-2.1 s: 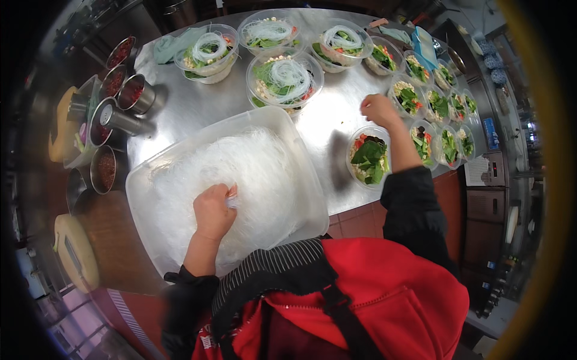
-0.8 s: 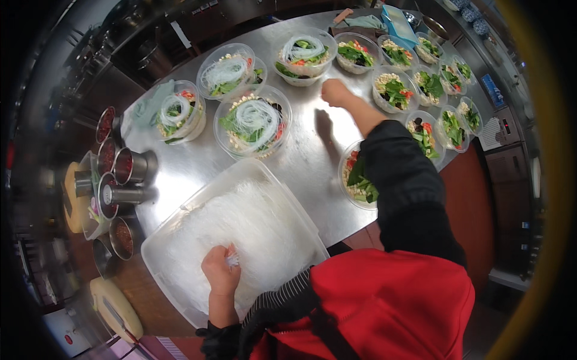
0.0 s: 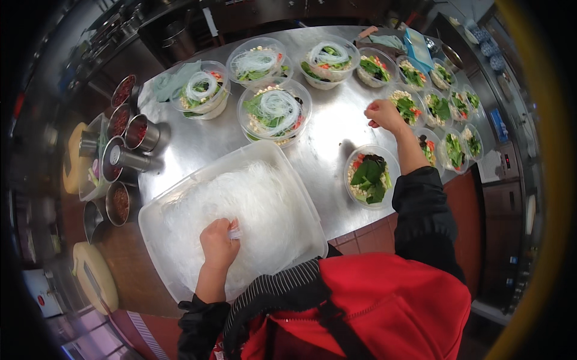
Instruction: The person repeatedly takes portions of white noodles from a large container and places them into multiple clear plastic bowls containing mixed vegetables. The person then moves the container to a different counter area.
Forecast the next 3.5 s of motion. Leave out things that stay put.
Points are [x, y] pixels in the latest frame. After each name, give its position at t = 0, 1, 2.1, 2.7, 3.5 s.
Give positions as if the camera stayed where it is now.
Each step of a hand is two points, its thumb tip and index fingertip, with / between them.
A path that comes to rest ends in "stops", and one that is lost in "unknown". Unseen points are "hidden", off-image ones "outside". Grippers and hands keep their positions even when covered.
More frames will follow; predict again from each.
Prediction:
stack of clear bowls with vegetables and noodles: [274, 112] [274, 112] [330, 99] [343, 85] [343, 85]
right hand: [366, 111]/[368, 114] [330, 202]/[327, 205] [339, 120]/[335, 120] [354, 109]/[348, 110] [294, 109]/[294, 107]

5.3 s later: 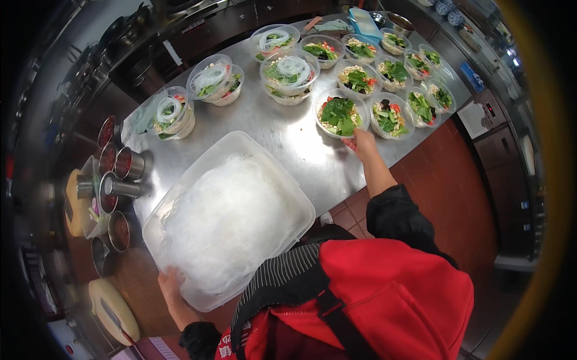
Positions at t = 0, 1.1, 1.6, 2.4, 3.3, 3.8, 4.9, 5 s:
large clear plastic noodle tub: [227, 220] [262, 185] [259, 192] [263, 186] stops
portion of white noodles: hidden hidden [240, 200] [161, 91] [230, 136] [257, 104] [287, 178] [288, 178]
left hand: [172, 267]/[171, 264] [203, 243]/[198, 245] [201, 251]/[189, 252] [169, 254]/[160, 251] [247, 191]/[179, 149] [281, 143]/[283, 154] [276, 159]/[272, 175] [276, 158]/[272, 174]
right hand: [355, 128]/[349, 131] [259, 230]/[241, 208] [245, 197]/[252, 191] unknown

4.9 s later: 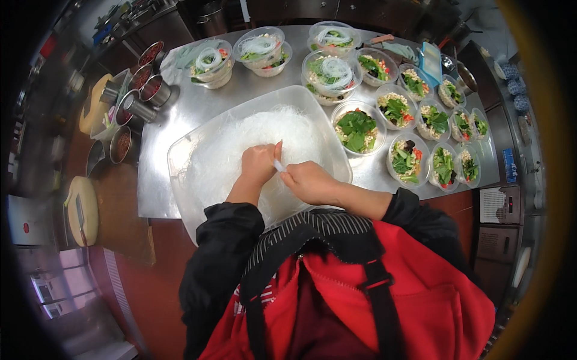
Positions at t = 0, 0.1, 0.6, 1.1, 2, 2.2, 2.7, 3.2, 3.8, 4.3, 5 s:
portion of white noodles: [280, 167] [280, 167] [385, 76] [400, 40] [383, 45] [376, 64] stops
portion of white noodles: hidden hidden hidden hidden hidden hidden hidden [217, 155] [255, 163] [236, 119] [262, 129]
bunch of white noodles: hidden hidden [266, 148] [221, 165] [233, 172] [234, 172] [231, 165] [192, 139] hidden hidden hidden
left hand: [280, 145]/[270, 158] [280, 144]/[271, 157] [267, 140]/[260, 152] [221, 150]/[230, 168] [236, 160]/[238, 178] [237, 161]/[238, 179] [234, 151]/[233, 169] [208, 119]/[215, 138] [279, 192]/[274, 187] [244, 174]/[184, 114] [261, 147]/[257, 144]
right hand: [283, 175]/[293, 183] [283, 178]/[293, 186] [384, 76]/[385, 88] [400, 41]/[401, 48] [384, 47]/[387, 51] [373, 69]/[378, 71] [386, 48]/[388, 52] [251, 130]/[256, 179] [249, 150]/[252, 159] [226, 104]/[254, 130] [249, 118]/[257, 118]

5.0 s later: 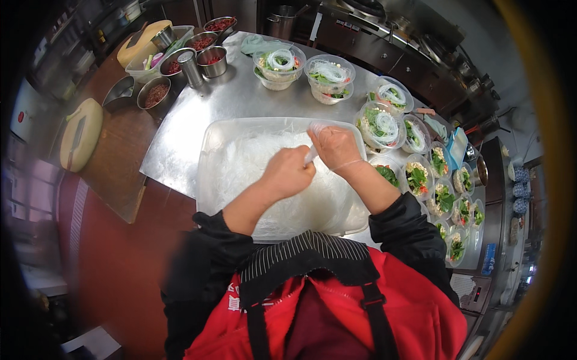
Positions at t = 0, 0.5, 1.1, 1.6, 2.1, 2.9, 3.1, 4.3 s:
clear bowl of mixed vegetables: [417, 176] [417, 176] [417, 176] [417, 176] [417, 176] [417, 176] [418, 177] [418, 129]
portion of white noodles: [313, 148] [312, 181] [348, 205] [430, 165] [414, 174] [417, 177] [416, 176] [420, 126]
left hand: [310, 165]/[305, 161] [313, 158]/[306, 159] [317, 158]/[312, 159] [296, 158]/[290, 162] [300, 162]/[295, 166] [304, 162]/[296, 168] [301, 163]/[295, 169] [298, 166]/[294, 169]
right hand: [310, 135]/[316, 138] [310, 186]/[317, 198] [347, 210]/[351, 220] [431, 162]/[431, 171] [416, 176]/[421, 178] [430, 198]/[431, 206] [424, 198]/[425, 205] [429, 152]/[424, 160]

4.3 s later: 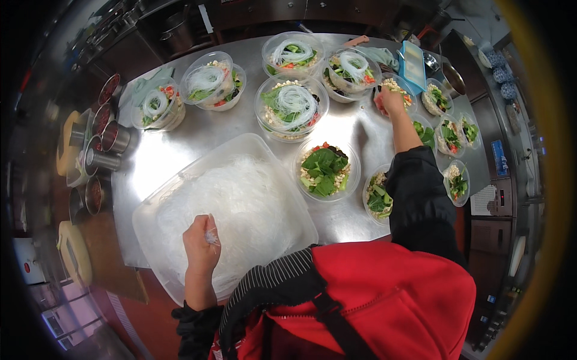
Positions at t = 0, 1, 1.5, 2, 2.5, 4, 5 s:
portion of white noodles: hidden hidden [218, 241] [198, 234] [127, 282] [265, 255] [329, 162]
bunch of white noodles: [212, 237] [205, 224] hidden hidden hidden hidden [209, 237]
left hand: [211, 218]/[210, 224] [206, 213]/[206, 215] [203, 233]/[196, 226] [218, 262]/[182, 244] [163, 288]/[119, 247] [224, 215]/[220, 218] [207, 224]/[205, 228]
right hand: [378, 90]/[376, 102] [366, 62]/[360, 66] [202, 218]/[196, 249] [194, 231]/[208, 243] [78, 294]/[131, 323] [261, 276]/[275, 276] [332, 161]/[340, 164]

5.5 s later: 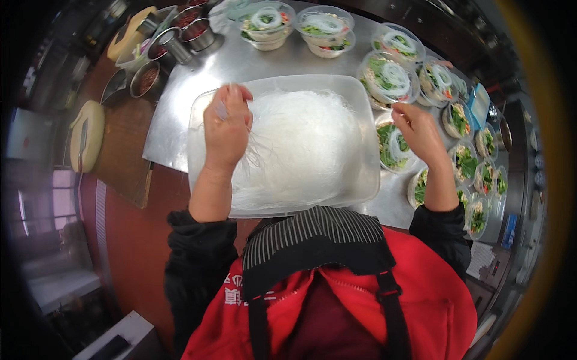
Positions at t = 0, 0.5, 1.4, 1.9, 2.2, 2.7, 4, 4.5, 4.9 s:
portion of white noodles: [248, 139] [253, 94] [289, 113] [306, 112] [309, 151] [343, 187] [431, 188] stops
bunch of white noodles: [223, 110] hidden hidden hidden hidden hidden [273, 150] [273, 150] hidden
left hand: [235, 88]/[249, 101] [288, 54]/[286, 45] [341, 141]/[308, 64] [301, 139]/[296, 139] [303, 134]/[297, 136] [299, 131]/[294, 134] [281, 138]/[275, 140] [283, 137]/[277, 141] unknown
right hand: [395, 117]/[396, 111] [298, 142]/[270, 192] [339, 86]/[355, 142] [296, 105]/[311, 107] [302, 159]/[312, 171] [337, 192]/[344, 202] [450, 178]/[446, 174] [425, 204]/[431, 216] [433, 205]/[434, 204]

